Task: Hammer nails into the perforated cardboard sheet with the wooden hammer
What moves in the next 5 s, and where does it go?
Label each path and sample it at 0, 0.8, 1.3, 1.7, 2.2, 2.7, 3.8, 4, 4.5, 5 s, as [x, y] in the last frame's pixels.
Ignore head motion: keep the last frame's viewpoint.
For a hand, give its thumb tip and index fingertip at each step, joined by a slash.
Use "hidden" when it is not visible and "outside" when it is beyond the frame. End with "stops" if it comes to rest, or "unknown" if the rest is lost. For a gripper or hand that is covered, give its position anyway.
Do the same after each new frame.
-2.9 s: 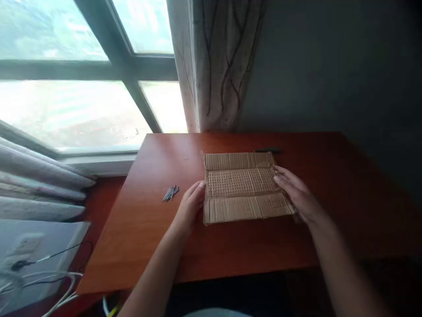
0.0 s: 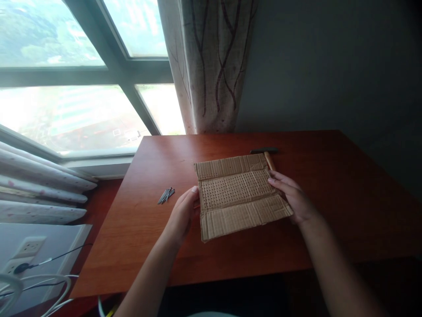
bunch of steel nails: [166, 195] [166, 195] [168, 193] [168, 193] [170, 194] [171, 191] [178, 179] [180, 180] [181, 179] [176, 178]
left hand: [199, 188]/[210, 189] [166, 196]/[163, 196] [167, 196]/[165, 197] [165, 196]/[165, 193] [171, 198]/[168, 194] [172, 192]/[170, 193] [177, 181]/[177, 180] [178, 182]/[178, 184] [180, 182]/[179, 186] [182, 188]/[181, 191]
right hand: [268, 179]/[262, 171] [297, 168]/[294, 167] [291, 172]/[289, 169] [290, 173]/[288, 170] [289, 173]/[287, 170] [287, 173]/[285, 171] stops

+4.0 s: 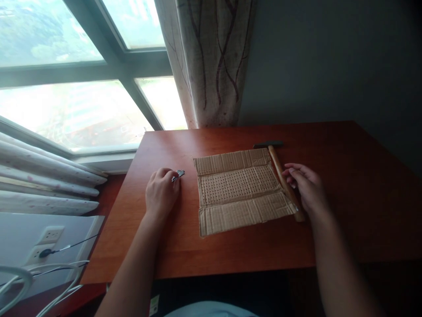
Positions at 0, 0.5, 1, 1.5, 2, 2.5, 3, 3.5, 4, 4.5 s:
steel nail: hidden hidden [186, 183] [187, 177] [196, 179] [200, 181] [188, 173] [213, 166] [223, 164] [221, 163]
left hand: [178, 177]/[179, 179] [180, 178]/[180, 182] [182, 184]/[182, 186] [188, 180]/[187, 178] [197, 179]/[196, 181] [205, 183]/[202, 182] [191, 171]/[187, 171] [213, 167]/[214, 166] [222, 164]/[225, 164] [220, 164]/[221, 164]
right hand: [289, 169]/[286, 167] [289, 169]/[286, 167] [289, 170]/[286, 167] [287, 166]/[284, 164] [271, 170]/[270, 162] [276, 173]/[273, 166] [284, 168]/[279, 159] [232, 185]/[228, 174] stops

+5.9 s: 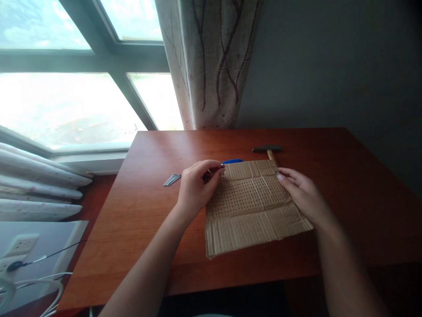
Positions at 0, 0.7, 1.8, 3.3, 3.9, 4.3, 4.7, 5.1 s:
perforated cardboard sheet: [248, 198] [245, 191] [240, 194] [239, 198] stops
right hand: [278, 175]/[275, 171] [274, 167]/[268, 163] [270, 170]/[265, 166] [235, 191]/[228, 177] stops

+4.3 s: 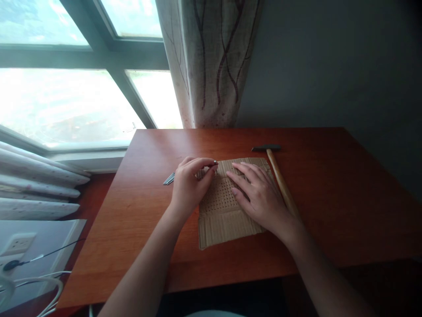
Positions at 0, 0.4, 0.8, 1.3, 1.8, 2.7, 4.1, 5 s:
wooden-handled hammer: [278, 173] [278, 173] [278, 173] [278, 173] [278, 173] [278, 173] [278, 171] [263, 163]
right hand: [234, 188]/[228, 174] [235, 188]/[227, 174] [234, 188]/[226, 175] [235, 188]/[227, 174] [234, 188]/[227, 174] [234, 189]/[227, 174] [278, 174]/[275, 174] [277, 186]/[270, 186]

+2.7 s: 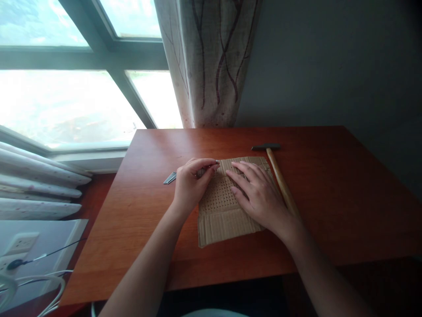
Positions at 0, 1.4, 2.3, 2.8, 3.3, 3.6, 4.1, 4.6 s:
wooden-handled hammer: [278, 173] [278, 170] [262, 162] [255, 168] [257, 166] [256, 166] [254, 168] [253, 168]
right hand: [233, 188]/[226, 174] [277, 174]/[275, 173] [275, 185]/[269, 185] [272, 188]/[267, 192] [271, 186]/[266, 188] stops

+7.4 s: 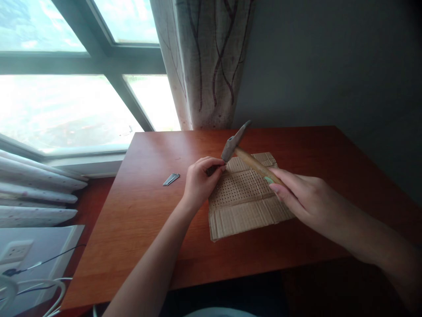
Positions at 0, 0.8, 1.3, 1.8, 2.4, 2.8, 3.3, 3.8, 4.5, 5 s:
wooden-handled hammer: [258, 166] [262, 166] [258, 169] [256, 170] [308, 155] [354, 141] [348, 146] stops
left hand: [222, 168]/[225, 166] [226, 180]/[221, 166] [226, 180]/[221, 166] [226, 180]/[221, 166] [226, 180]/[222, 166] [226, 180]/[222, 166] [225, 176]/[219, 161] [174, 176]/[173, 176] [177, 179]/[175, 185] [190, 173]/[188, 170]
right hand: [272, 184]/[265, 184] [277, 187]/[271, 185] [270, 187]/[269, 192] [267, 187]/[263, 190] unknown

